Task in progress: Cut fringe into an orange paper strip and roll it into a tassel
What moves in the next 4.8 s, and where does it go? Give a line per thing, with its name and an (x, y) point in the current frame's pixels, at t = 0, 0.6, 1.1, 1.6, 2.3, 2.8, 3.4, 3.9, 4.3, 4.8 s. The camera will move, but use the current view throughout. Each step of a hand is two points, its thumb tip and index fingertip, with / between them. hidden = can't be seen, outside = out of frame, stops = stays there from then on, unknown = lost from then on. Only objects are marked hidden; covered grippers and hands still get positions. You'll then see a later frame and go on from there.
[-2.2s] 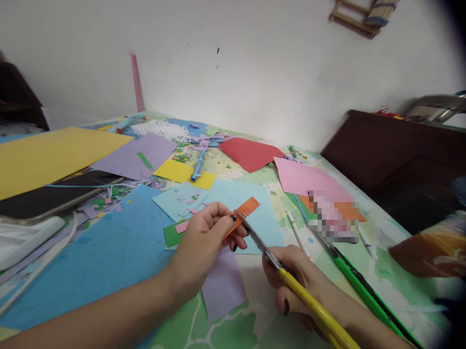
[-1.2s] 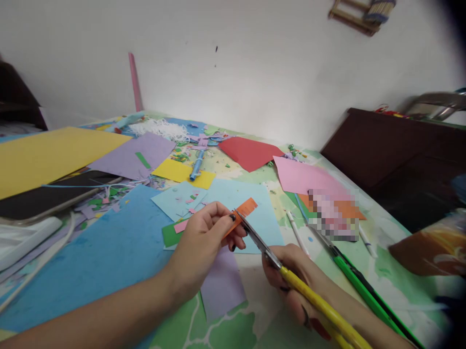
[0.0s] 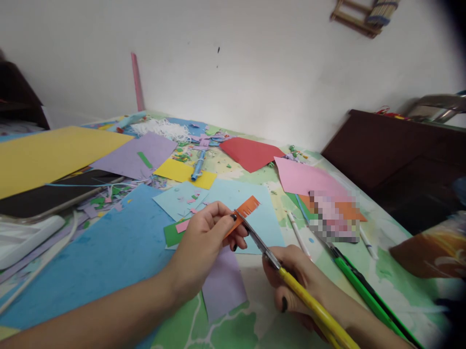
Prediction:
right hand: (274, 305)/(287, 288) (273, 309)/(285, 286) (277, 307)/(288, 287) (270, 302)/(287, 285) (276, 305)/(284, 284) (271, 311)/(284, 285) (275, 305)/(286, 286) (268, 304)/(289, 286) (281, 316)/(284, 286) (276, 311)/(286, 287)

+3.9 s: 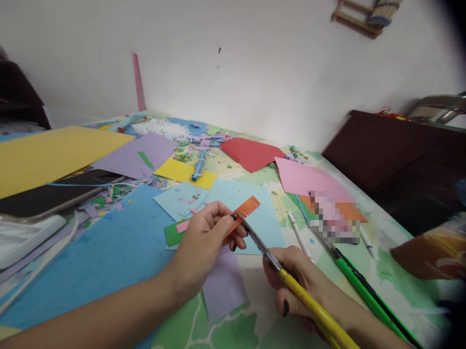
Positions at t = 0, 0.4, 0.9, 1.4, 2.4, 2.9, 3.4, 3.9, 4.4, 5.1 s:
right hand: (269, 305)/(290, 287) (282, 317)/(285, 286) (277, 311)/(287, 288) (270, 305)/(287, 288) (276, 311)/(285, 285) (272, 315)/(288, 288) (274, 310)/(287, 286) (270, 301)/(286, 290) stops

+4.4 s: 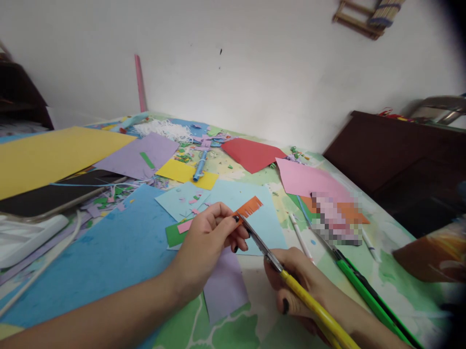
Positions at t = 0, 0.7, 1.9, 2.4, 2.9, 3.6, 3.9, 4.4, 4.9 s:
right hand: (274, 304)/(286, 291) (274, 302)/(288, 289) (279, 324)/(291, 291) (283, 313)/(289, 289) (274, 308)/(289, 288) (272, 302)/(287, 289) (274, 302)/(288, 289) (275, 306)/(287, 289) (280, 311)/(285, 288)

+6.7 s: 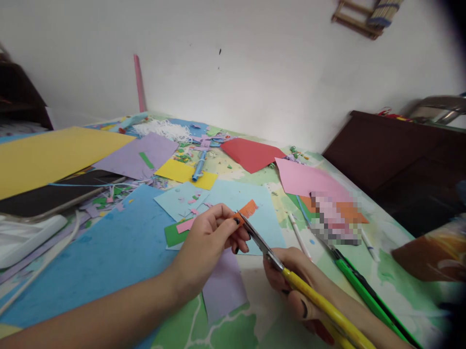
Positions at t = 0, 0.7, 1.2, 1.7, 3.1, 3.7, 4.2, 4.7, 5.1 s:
right hand: (290, 311)/(283, 285) (272, 300)/(285, 288) (271, 298)/(284, 288) (272, 297)/(284, 291) (273, 303)/(287, 291) (268, 296)/(285, 289) (271, 294)/(284, 288) (280, 304)/(283, 287) (272, 295)/(284, 287)

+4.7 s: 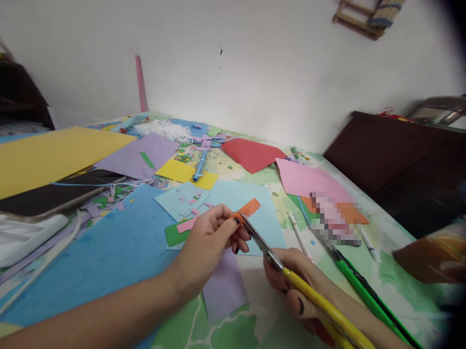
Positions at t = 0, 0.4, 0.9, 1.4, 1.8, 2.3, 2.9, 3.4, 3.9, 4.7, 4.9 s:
right hand: (280, 305)/(284, 288) (273, 296)/(285, 287) (274, 299)/(284, 290) (279, 302)/(284, 288) (282, 303)/(286, 292) (273, 296)/(285, 290) (286, 308)/(285, 292) (273, 302)/(287, 292) (269, 298)/(286, 291) (268, 293)/(285, 287) (274, 299)/(284, 290)

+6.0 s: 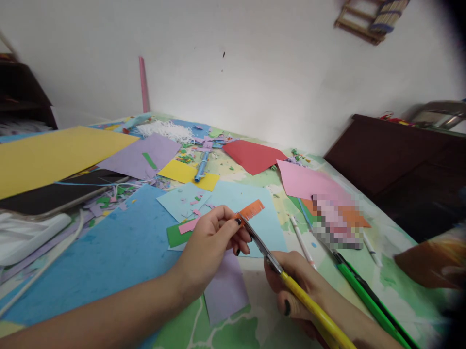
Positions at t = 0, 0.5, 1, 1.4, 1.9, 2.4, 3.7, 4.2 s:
right hand: (275, 302)/(285, 293) (285, 308)/(288, 292) (279, 304)/(290, 294) (271, 299)/(282, 294) (280, 304)/(288, 290) (279, 312)/(285, 292) (274, 302)/(288, 293) (274, 302)/(286, 293)

